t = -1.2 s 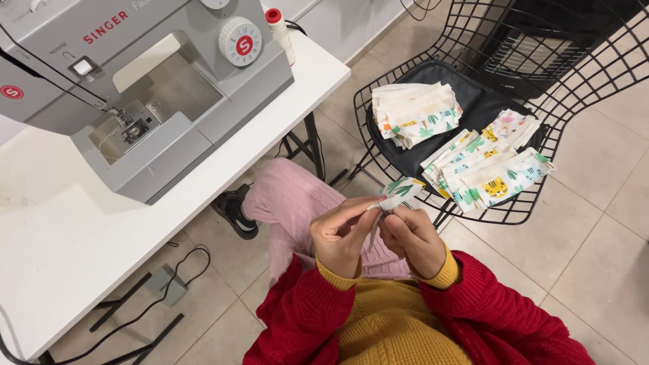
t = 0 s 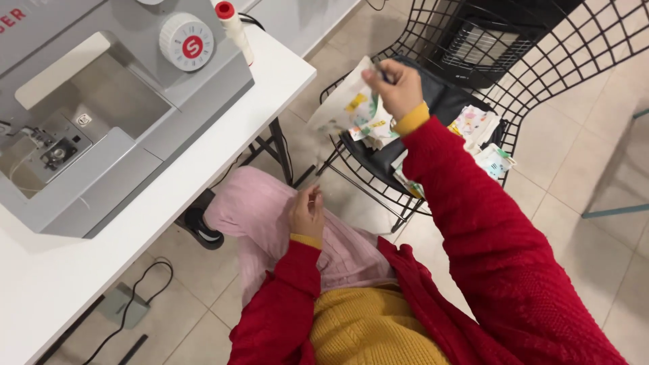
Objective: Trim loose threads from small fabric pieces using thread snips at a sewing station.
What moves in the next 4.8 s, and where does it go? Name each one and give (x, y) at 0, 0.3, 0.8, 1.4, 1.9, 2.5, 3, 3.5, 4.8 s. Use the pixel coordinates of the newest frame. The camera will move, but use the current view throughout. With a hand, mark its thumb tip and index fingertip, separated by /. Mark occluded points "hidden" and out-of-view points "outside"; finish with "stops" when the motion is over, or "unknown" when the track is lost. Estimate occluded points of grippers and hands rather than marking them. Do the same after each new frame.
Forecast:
dark thread snips: (383, 75) (413, 72) (439, 155) (449, 174) (451, 172) (411, 188) (413, 197) (392, 210) (403, 197)
white jungle-print fabric piece: (347, 104) (377, 109) (388, 118) stops
white jungle-print fabric piece: (455, 179) (455, 179) (455, 179) (450, 178) (442, 191) (378, 244) (408, 260) (363, 256) (404, 258)
left hand: (319, 194)/(318, 187) (320, 195)/(319, 187) (366, 231)/(353, 222) (388, 238)/(392, 227) (416, 229)/(410, 181) (344, 198)/(355, 206) (366, 227)/(365, 197) (321, 201)/(320, 194) (364, 219)/(363, 210)
right hand: (365, 72)/(367, 78) (401, 72)/(403, 80) (431, 161)/(438, 156) (440, 179)/(448, 173) (436, 172)/(443, 171) (397, 189)/(382, 183) (391, 204)/(393, 204) (373, 226)/(377, 221) (386, 206)/(388, 190)

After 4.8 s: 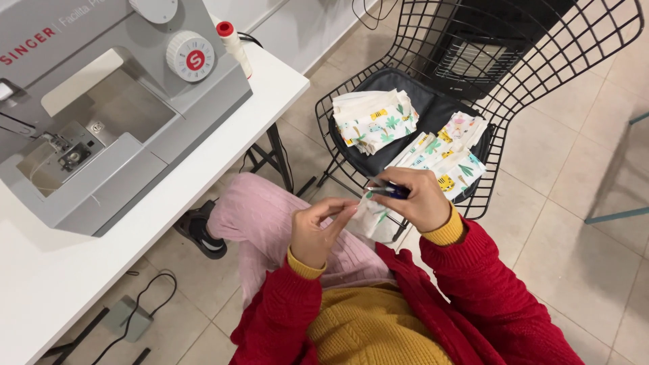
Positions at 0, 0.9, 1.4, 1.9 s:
dark thread snips: (389, 190) (373, 217) stops
white jungle-print fabric piece: (369, 216) (354, 199) (358, 200) (360, 202)
left hand: (354, 211)/(353, 202) (338, 207)/(341, 198) (344, 211)/(347, 200) (348, 213)/(350, 202)
right hand: (374, 198)/(376, 184) (359, 223)/(364, 218) (360, 220)/(364, 219) (362, 219)/(367, 222)

